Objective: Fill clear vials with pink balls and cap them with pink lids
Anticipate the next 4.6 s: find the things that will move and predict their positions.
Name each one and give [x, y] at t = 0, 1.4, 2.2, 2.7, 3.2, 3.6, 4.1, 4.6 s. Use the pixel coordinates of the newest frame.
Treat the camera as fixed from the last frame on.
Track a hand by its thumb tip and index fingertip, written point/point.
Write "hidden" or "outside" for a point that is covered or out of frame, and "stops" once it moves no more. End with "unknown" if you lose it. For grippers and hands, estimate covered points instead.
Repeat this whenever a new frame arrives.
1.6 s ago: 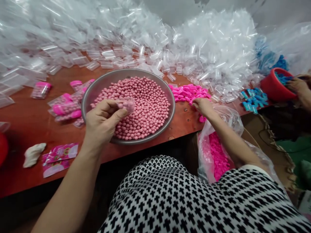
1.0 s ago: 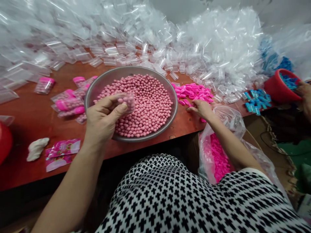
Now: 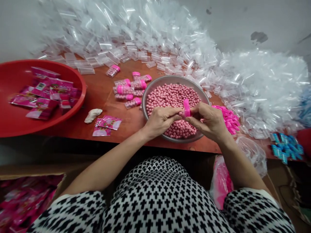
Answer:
clear vial: [180, 115] [177, 107] [175, 104] [164, 89] hidden hidden hidden hidden
pink lid: [187, 108] [179, 99] [176, 97] [166, 79] hidden hidden hidden hidden
clear vial: hidden hidden hidden hidden [207, 94] [213, 90] [189, 96] [177, 105]
left hand: [182, 117]/[187, 115] [177, 106]/[178, 105] [176, 104]/[178, 105] [168, 87]/[166, 86] [162, 97]/[162, 88] [168, 100]/[170, 87] [168, 104]/[171, 91] [171, 105]/[173, 95]
right hand: [186, 118]/[191, 119] [173, 110]/[178, 92] [171, 110]/[175, 90] [183, 108]/[200, 76] [206, 96]/[207, 96] [208, 92]/[209, 90] [188, 100]/[187, 101] [178, 110]/[181, 106]

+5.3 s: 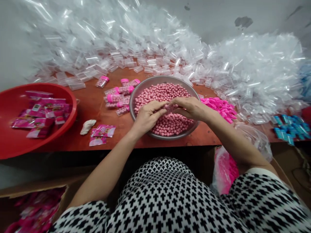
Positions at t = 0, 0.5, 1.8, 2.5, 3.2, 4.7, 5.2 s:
clear vial: [168, 107] [149, 106] [164, 104] [169, 110] [171, 110] [113, 78] [113, 78]
pink lid: hidden hidden [175, 102] [176, 106] [178, 105] [111, 82] [111, 82]
left hand: [167, 111]/[171, 108] [164, 102]/[160, 99] [162, 102]/[163, 101] [164, 110]/[169, 106] [165, 108]/[169, 104] [150, 97]/[151, 90] [151, 97]/[152, 92]
right hand: [171, 111]/[167, 109] [192, 108]/[188, 105] [167, 110]/[167, 100] [170, 113]/[162, 103] [182, 108]/[177, 101] [192, 83]/[192, 86] [186, 86]/[188, 85]

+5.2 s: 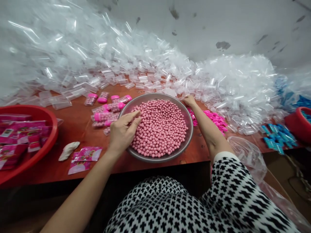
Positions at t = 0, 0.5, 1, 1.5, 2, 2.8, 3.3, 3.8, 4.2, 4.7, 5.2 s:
clear vial: hidden hidden [185, 91] [150, 123] [156, 121] [154, 122] [157, 124] [158, 126] [157, 123] [159, 126] [157, 128]
left hand: [141, 118]/[142, 112] [140, 119]/[142, 114] [141, 119]/[143, 113] [138, 116]/[140, 110] [153, 127]/[155, 116] [152, 131]/[159, 120] [143, 122]/[145, 112] [160, 130]/[162, 122] [159, 127]/[159, 120] [161, 132]/[161, 123] [162, 131]/[158, 123]

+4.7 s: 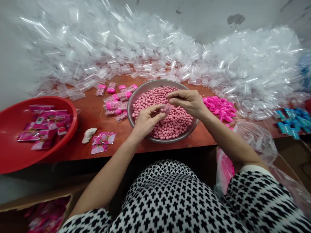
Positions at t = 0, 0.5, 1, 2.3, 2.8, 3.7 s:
clear vial: [165, 109] [164, 111] [159, 108] [161, 110] [166, 112] [164, 118]
pink lid: hidden hidden hidden hidden [205, 116] [170, 115]
left hand: [168, 114]/[166, 107] [168, 113]/[164, 107] [164, 110]/[159, 103] [163, 110]/[163, 104] [168, 113]/[167, 107] [165, 118]/[170, 115]
right hand: [169, 101]/[166, 99] [168, 101]/[163, 99] [218, 120]/[214, 118] [203, 127]/[198, 122] [201, 117]/[201, 115] [171, 120]/[167, 116]

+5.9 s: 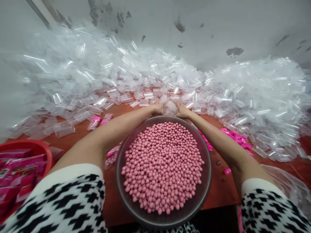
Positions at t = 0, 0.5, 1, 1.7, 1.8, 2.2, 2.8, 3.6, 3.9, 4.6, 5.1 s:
bunch of clear vials: [169, 108] [175, 96] [174, 134] [171, 136] stops
clear vial: hidden hidden hidden [178, 150] [178, 152] [176, 158] [175, 164] [174, 176] [172, 177] [177, 187] [177, 185]
pink lid: hidden hidden hidden hidden hidden hidden hidden [249, 188] [249, 188] [249, 188] [237, 179]
left hand: [168, 117]/[168, 102] [174, 105]/[174, 86] [162, 140]/[173, 116] [169, 160]/[173, 152] [170, 160]/[175, 151] [175, 161]/[175, 159] [160, 169]/[165, 157] [180, 193]/[175, 170] [179, 191]/[174, 169] [184, 188]/[180, 174] [184, 188]/[181, 174]
right hand: [171, 118]/[171, 101] [176, 108]/[179, 84] [177, 149]/[172, 121] [181, 155]/[177, 150] [180, 155]/[176, 151] [178, 171]/[177, 152] [173, 172]/[172, 165] [180, 188]/[179, 169] [189, 173]/[187, 173] [236, 168]/[233, 166] [230, 170]/[231, 169]

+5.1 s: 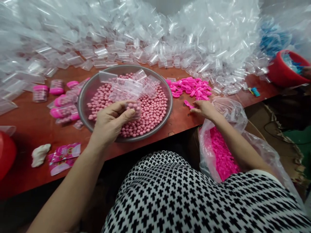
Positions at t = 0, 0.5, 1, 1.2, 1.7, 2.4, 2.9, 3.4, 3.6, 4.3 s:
clear vial: [133, 109] [141, 112] [139, 116] [140, 118] [131, 109] [127, 108] hidden hidden hidden hidden
pink lid: [189, 104] hidden hidden hidden hidden [72, 110] hidden hidden hidden hidden
clear vial: hidden hidden hidden hidden hidden hidden [150, 88] [134, 102] [149, 87] [130, 104]
left hand: [138, 109]/[137, 102] [143, 116]/[147, 110] [138, 118]/[146, 115] [139, 121]/[147, 118] [132, 111]/[139, 109] [126, 107]/[131, 105] [65, 89]/[60, 82] [132, 103]/[132, 100] [126, 105]/[128, 100] [131, 109]/[133, 103]
right hand: [192, 109]/[193, 109] [145, 113]/[145, 107] [141, 119]/[149, 118] [143, 122]/[151, 122] [141, 118]/[123, 93] [127, 119]/[125, 90] [151, 95]/[151, 90] [134, 107]/[134, 96] [156, 97]/[153, 100] [128, 113]/[136, 104]

